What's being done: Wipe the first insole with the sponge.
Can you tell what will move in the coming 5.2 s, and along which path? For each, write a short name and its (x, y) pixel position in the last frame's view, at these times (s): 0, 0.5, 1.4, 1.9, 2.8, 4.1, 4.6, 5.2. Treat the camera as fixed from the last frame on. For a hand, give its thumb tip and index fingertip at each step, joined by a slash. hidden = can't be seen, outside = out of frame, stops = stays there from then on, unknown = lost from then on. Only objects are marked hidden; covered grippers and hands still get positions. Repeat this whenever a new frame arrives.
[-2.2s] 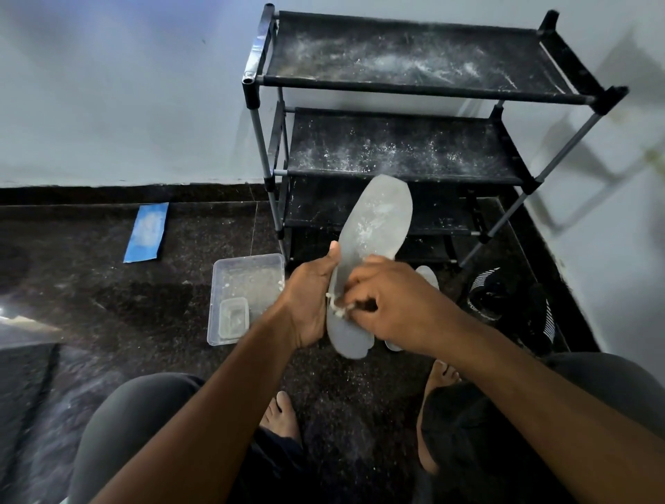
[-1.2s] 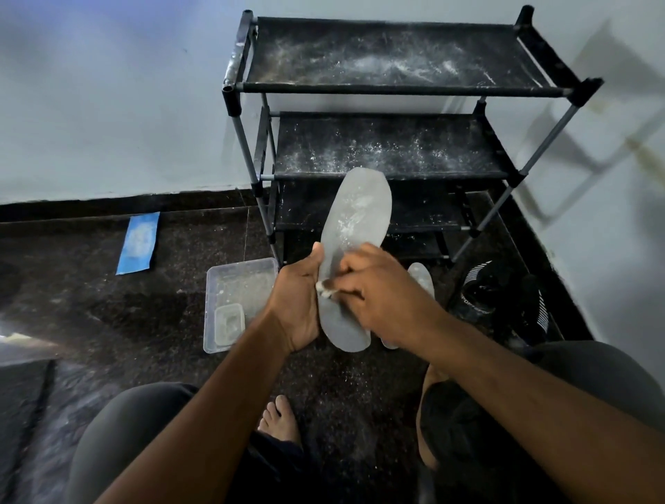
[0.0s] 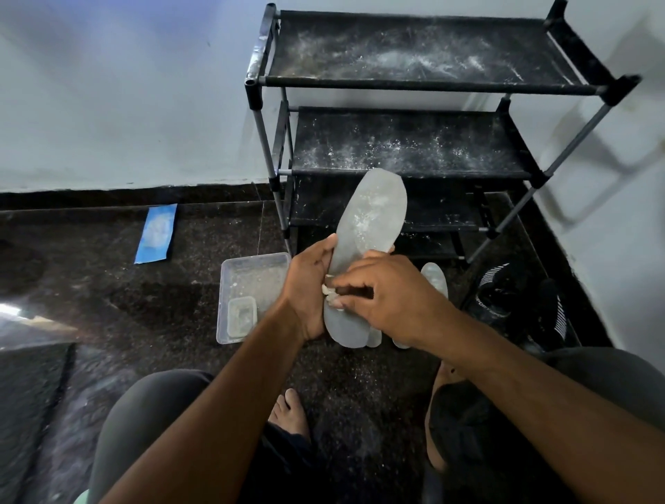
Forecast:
gray shoe insole: (361, 253) (348, 252) (355, 248) (357, 250) (343, 252) (360, 281) stops
small white sponge piece: (330, 295) (328, 326) (336, 274) (333, 284) (327, 323) (371, 241) (356, 266) (394, 226)
left hand: (339, 242)/(373, 253) (328, 237)/(367, 242) (329, 230)/(372, 245) (331, 229)/(375, 247) (316, 225)/(369, 243) (349, 249)/(373, 254) (356, 248)/(378, 258) (350, 250)/(373, 250)
right hand: (328, 298)/(321, 276) (325, 323)/(323, 321) (344, 280)/(337, 274) (340, 287)/(336, 283) (330, 323)/(328, 321) (378, 242)/(373, 232) (358, 264)/(349, 260) (399, 226)/(395, 218)

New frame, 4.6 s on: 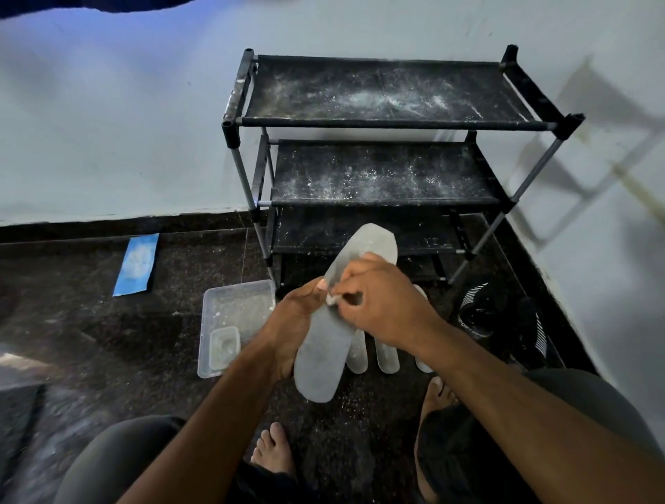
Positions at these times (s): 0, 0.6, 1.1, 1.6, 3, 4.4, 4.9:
gray shoe insole: (337, 315) (338, 314) (336, 311) (336, 316) (337, 326) (334, 325) (340, 333)
small white sponge piece: (332, 298) (368, 257) (335, 286) (324, 291) (337, 264) (327, 284) (352, 256)
left hand: (331, 281)/(354, 289) (326, 282)/(349, 281) (333, 289)/(352, 280) (323, 305)/(352, 287) (322, 278)/(340, 271) (315, 280)/(336, 272) (322, 283)/(343, 266)
right hand: (334, 296)/(326, 292) (373, 258)/(369, 249) (338, 287)/(332, 279) (331, 291)/(328, 289) (344, 268)/(339, 263) (335, 281)/(329, 276) (362, 251)/(355, 246)

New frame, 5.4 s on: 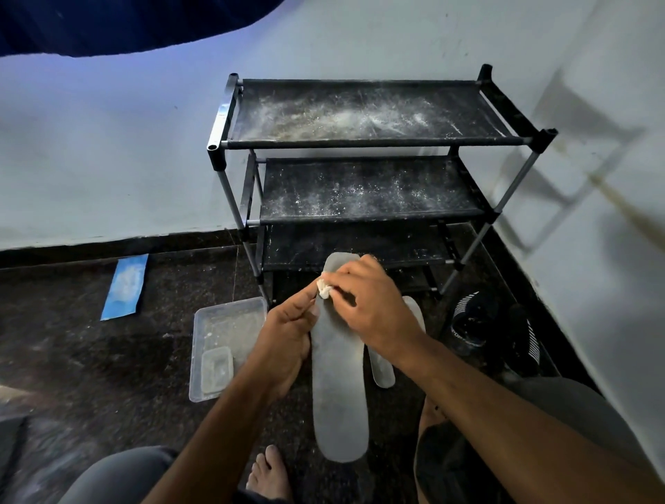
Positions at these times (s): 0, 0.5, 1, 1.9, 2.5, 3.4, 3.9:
gray shoe insole: (339, 352) (337, 352) (333, 350) (323, 349) (315, 346) (321, 328) (320, 323)
small white sponge piece: (324, 288) (343, 262) (352, 258) (360, 258) (334, 311) (315, 297) (291, 341)
left hand: (318, 307)/(335, 282) (317, 312)/(333, 278) (311, 309)/(332, 289) (300, 306)/(322, 290) (296, 303)/(317, 288) (295, 288)/(315, 287) (288, 287)/(308, 287)
right hand: (332, 287)/(323, 275) (352, 263)/(347, 258) (360, 260)/(354, 255) (369, 263)/(364, 256) (335, 308)/(329, 304) (320, 305)/(313, 295) (303, 338)/(294, 340)

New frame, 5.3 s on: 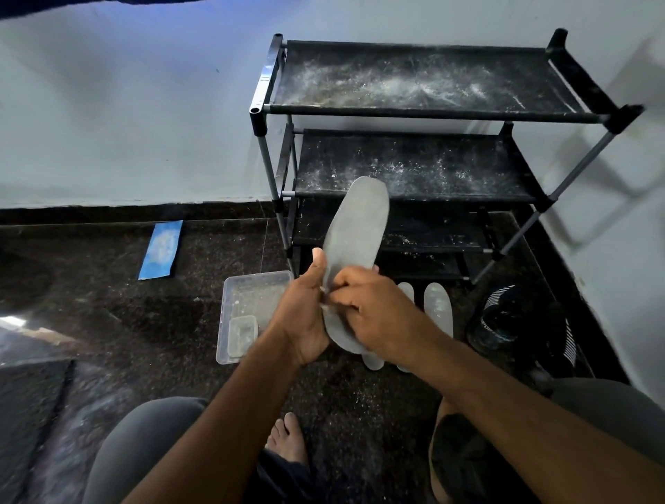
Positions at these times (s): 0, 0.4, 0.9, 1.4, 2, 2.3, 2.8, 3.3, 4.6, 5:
gray shoe insole: (350, 264) (347, 266) (349, 267) (356, 293) (355, 291) (356, 292) (357, 301) (358, 300) (368, 318) (355, 309)
small white sponge piece: (325, 298) (326, 316) (338, 301) (375, 253) (358, 274) (347, 284) (352, 274) (344, 288) (359, 265) (370, 262)
left hand: (320, 252)/(363, 266) (316, 248)/(360, 261) (321, 247)/(361, 260) (337, 260)/(367, 271) (336, 257)/(364, 266) (342, 259)/(368, 267) (340, 264)/(367, 272) (339, 265)/(364, 268) (342, 271)/(367, 274) (328, 264)/(353, 265)
right hand: (332, 304)/(323, 307) (331, 324)/(323, 320) (341, 302)/(339, 296) (374, 256)/(372, 248) (359, 277)/(359, 271) (352, 288)/(351, 282) (361, 267)/(356, 262) (343, 292)/(336, 273) (372, 268)/(358, 267) (377, 263)/(368, 257)

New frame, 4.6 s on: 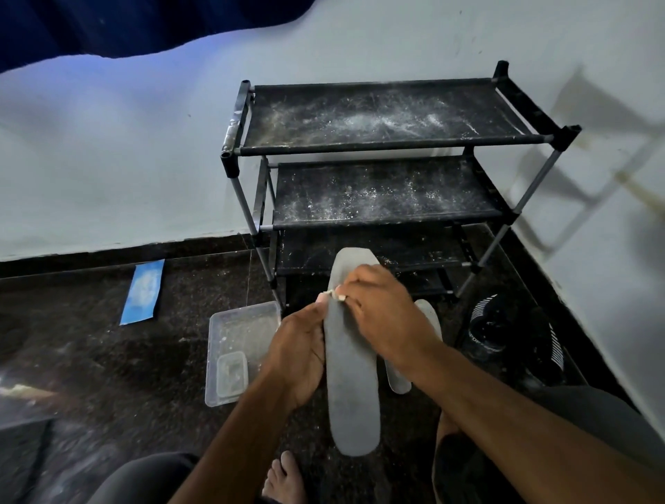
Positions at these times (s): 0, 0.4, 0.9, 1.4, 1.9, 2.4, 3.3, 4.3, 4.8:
gray shoe insole: (351, 347) (338, 339) (327, 336) (340, 347) (344, 360) (346, 363) (334, 335) stops
small white sponge piece: (338, 295) (348, 291) (320, 340) (339, 306) (361, 271) (343, 293) (345, 288) (311, 343) (333, 302)
left hand: (322, 302)/(347, 303) (308, 297)/(333, 295) (301, 296)/(325, 297) (324, 296)/(344, 297) (332, 304)/(351, 309) (336, 305)/(355, 308) (310, 292)/(334, 292) stops
right hand: (350, 297)/(337, 297) (355, 292)/(345, 286) (326, 341)/(314, 338) (347, 306)/(338, 296) (370, 271)/(363, 261) (349, 295)/(344, 288) (349, 288)/(344, 278) (317, 339)/(309, 337) (337, 302)/(332, 298)

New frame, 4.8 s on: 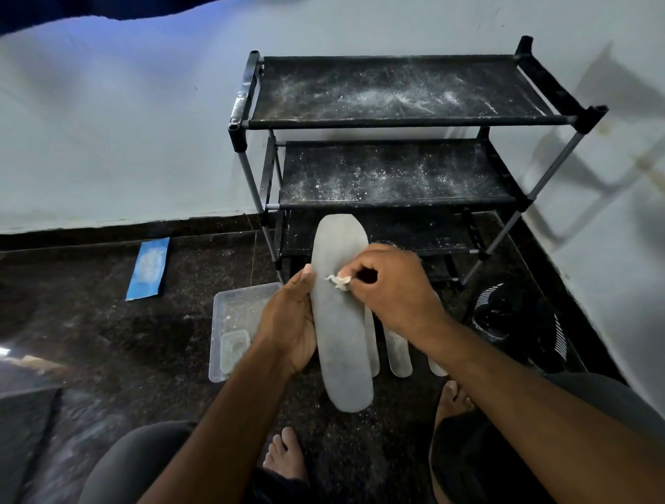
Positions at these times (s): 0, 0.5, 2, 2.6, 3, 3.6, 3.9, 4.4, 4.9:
gray shoe insole: (339, 311) (330, 303) (337, 285) (339, 274) (326, 268) (307, 266) (306, 267) (300, 262) (296, 262)
small white sponge piece: (340, 282) (333, 297) (326, 281) (317, 307) (308, 313) (316, 334) (314, 331) (315, 301) (320, 322)
left hand: (313, 270)/(339, 268) (305, 269)/(328, 265) (307, 262)/(355, 270) (309, 261)/(355, 270) (296, 256)/(350, 265) (279, 254)/(344, 266) (278, 253)/(339, 259) (270, 253)/(330, 252) (265, 255)/(320, 250)
right hand: (343, 281)/(339, 277) (335, 302)/(329, 300) (328, 283)/(326, 271) (314, 309)/(311, 305) (306, 314)/(307, 325) (312, 335)/(306, 330) (309, 333)/(305, 328) (314, 305)/(316, 299) (312, 328)/(316, 323)

